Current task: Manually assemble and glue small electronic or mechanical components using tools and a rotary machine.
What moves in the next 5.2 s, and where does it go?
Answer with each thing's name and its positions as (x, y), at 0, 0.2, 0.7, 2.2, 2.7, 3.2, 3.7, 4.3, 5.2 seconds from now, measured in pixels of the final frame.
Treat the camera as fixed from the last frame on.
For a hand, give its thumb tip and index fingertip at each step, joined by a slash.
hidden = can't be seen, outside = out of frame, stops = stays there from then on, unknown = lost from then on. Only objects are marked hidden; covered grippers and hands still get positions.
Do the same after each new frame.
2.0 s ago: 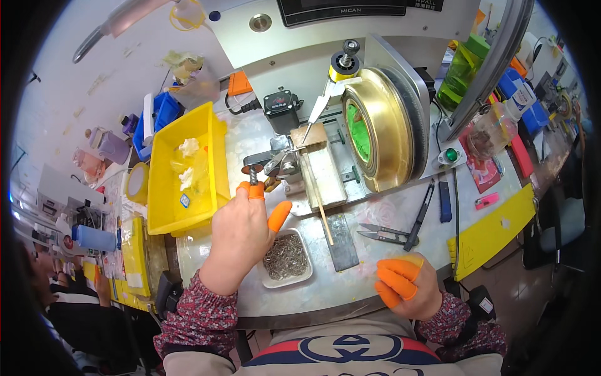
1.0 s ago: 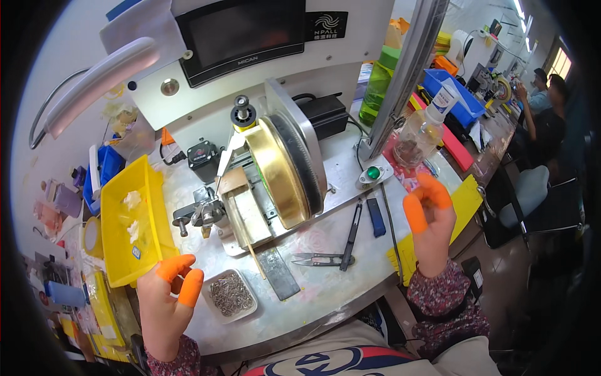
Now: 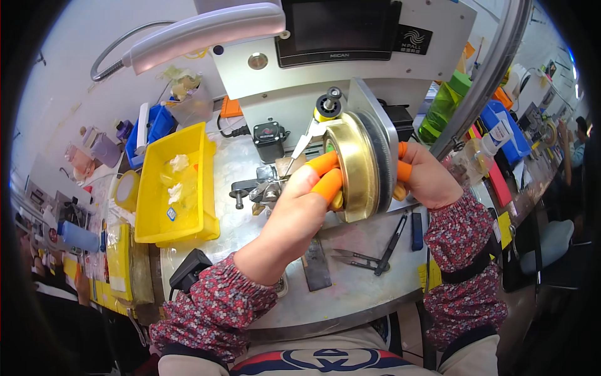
left hand: (342, 172)/(350, 156) (348, 164)/(360, 151) (329, 211)/(334, 197) (315, 209)/(322, 184) (351, 172)/(358, 149) (343, 175)/(345, 162) (228, 209)/(228, 198) (189, 208)/(188, 199) (221, 202)/(220, 192)
right hand: (379, 162)/(366, 165) (371, 168)/(360, 168) (383, 158)/(371, 158) (388, 163)/(378, 148) (364, 174)/(354, 155) (365, 165)/(357, 148) (381, 174)/(374, 158) (390, 197)/(386, 176) (449, 201)/(448, 189)

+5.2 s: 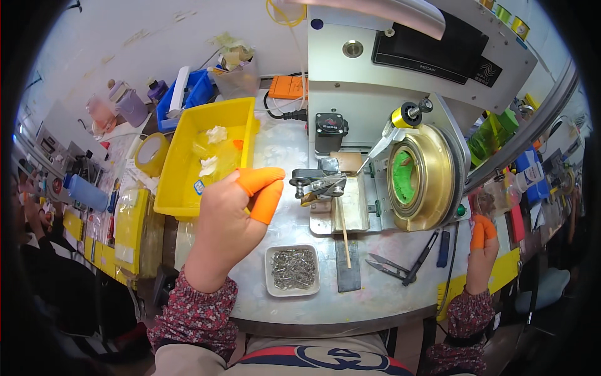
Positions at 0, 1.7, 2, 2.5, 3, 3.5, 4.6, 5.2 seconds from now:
left hand: (274, 187)/(276, 176) (228, 180)/(221, 143) (224, 173)/(217, 135) (303, 138)/(313, 106) (348, 179)/(358, 169) (342, 151)/(347, 141) (331, 153)/(350, 129) (343, 228)/(349, 219)
right hand: (478, 227)/(478, 216) (490, 269)/(494, 255) (436, 333)/(459, 312) (339, 184)/(335, 161) (345, 165)/(342, 154) (346, 176)/(345, 164) (345, 167)/(341, 161) (353, 251)/(351, 225)

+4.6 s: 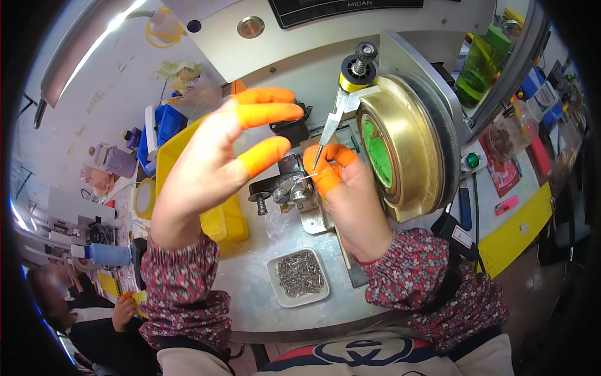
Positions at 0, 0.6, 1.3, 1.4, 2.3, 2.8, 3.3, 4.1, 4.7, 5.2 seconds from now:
metal thread snips: (410, 247) (410, 247) (410, 247) (410, 247) (410, 247) (410, 247) (410, 247) (406, 254) (400, 276) (399, 280)
thin wooden stick: hidden hidden (348, 212) (351, 215) (342, 214) (331, 212) (332, 219) (335, 231) stops
left hand: (283, 154)/(294, 118) (314, 239)/(315, 229) (353, 279)/(353, 272) (354, 277)/(353, 270) (354, 276)/(354, 266) (356, 277)/(354, 267) (348, 272)/(346, 269) (277, 292)/(277, 274) (244, 205)/(254, 202) (169, 215)/(157, 199)
right hand: (313, 158)/(308, 152) (348, 250)/(338, 221) (378, 270)/(371, 252) (389, 278)/(383, 262) (373, 275)/(365, 257) (358, 259)/(343, 232) (427, 266)/(434, 243) (413, 265)/(411, 246) (396, 284)/(394, 273) (389, 283)/(394, 270)

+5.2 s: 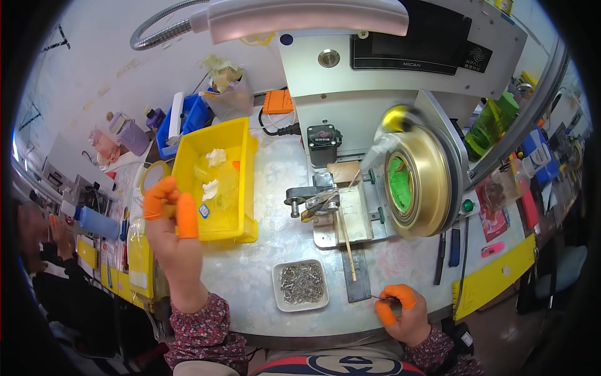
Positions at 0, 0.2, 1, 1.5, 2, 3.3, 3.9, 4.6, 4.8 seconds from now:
metal thread snips: (390, 302) (389, 301) (389, 300) (388, 301) (396, 304) (357, 233) (357, 230) (397, 296) (398, 295)
left hand: (194, 198)/(185, 180) (177, 180)/(161, 159) (314, 212)/(315, 196) (300, 240)/(298, 233) (306, 169)/(315, 168) (331, 197)/(331, 191) (325, 229)/(317, 222) (190, 154)/(189, 141) (184, 160)/(182, 138)
right hand: (380, 304)/(386, 292) (376, 304)/(384, 292) (377, 303)/(384, 291) (376, 303)/(382, 292) (380, 304)/(386, 293) (375, 209)/(335, 237) (370, 207)/(344, 240) (392, 300)/(392, 296) (394, 300)/(393, 297)

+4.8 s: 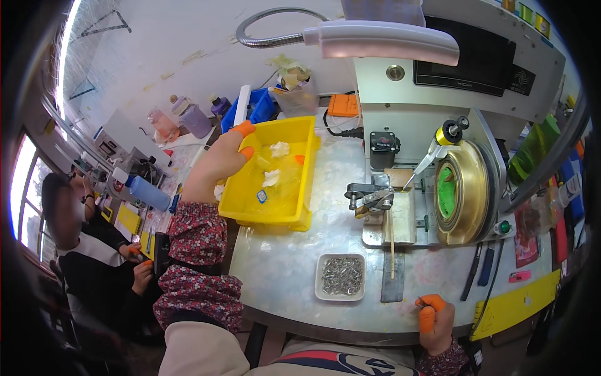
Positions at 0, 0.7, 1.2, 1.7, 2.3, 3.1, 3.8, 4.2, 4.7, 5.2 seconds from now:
metal thread snips: (424, 304) (433, 299) (446, 307) (412, 258) (429, 203) (434, 279) (440, 271) (425, 279) (408, 269) (405, 268)
small metal hook with line: (397, 191) (397, 191) (397, 191) (397, 191) (397, 191) (399, 277) (404, 262) (402, 269) (401, 261) (400, 263)
left hand: (247, 149)/(247, 128) (184, 219)/(185, 211) (147, 232)/(144, 214) (333, 189)/(339, 183) (359, 194)/(350, 182) (388, 286)/(397, 276) (383, 277)/(399, 268) (394, 281)/(394, 268) stops
right hand: (420, 307)/(419, 305) (437, 298)/(427, 300) (437, 304)/(437, 303) (387, 251)/(390, 231) (408, 191)/(403, 194) (406, 275)/(403, 269) (410, 265)/(405, 257) (421, 274)/(411, 253) (401, 271)/(394, 261) (396, 273)/(400, 255)

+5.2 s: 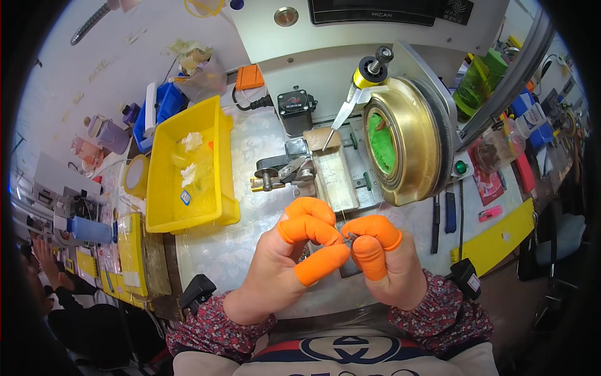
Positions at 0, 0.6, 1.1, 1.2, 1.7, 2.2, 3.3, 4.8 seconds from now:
metal thread snips: (355, 242) (394, 240) stops
white glue bottle with teal nozzle: (530, 120) (530, 120) (534, 123) (560, 137) (458, 305) (451, 301) (569, 144) (527, 123)
slim black hand tool: (435, 226) (435, 226) (435, 226) (435, 226) (435, 226) (435, 226) (435, 226) (461, 219)
small metal hook with line: (346, 240) (353, 237) (342, 238) (352, 232) (354, 234) (356, 233) hidden (339, 227)
left hand: (344, 260)/(337, 243) (338, 246)/(347, 244) (329, 243)/(337, 244) (337, 242)/(346, 237) (337, 246)/(350, 245) (340, 251)/(355, 245) (325, 239)/(319, 239) (337, 236)/(329, 232)
right hand: (346, 250)/(344, 228) (426, 232)/(438, 208) (526, 116)/(532, 114) (552, 130)/(559, 124) (460, 341)/(513, 303) (448, 323)/(476, 282) (563, 145)/(582, 142) (451, 223)/(461, 209)

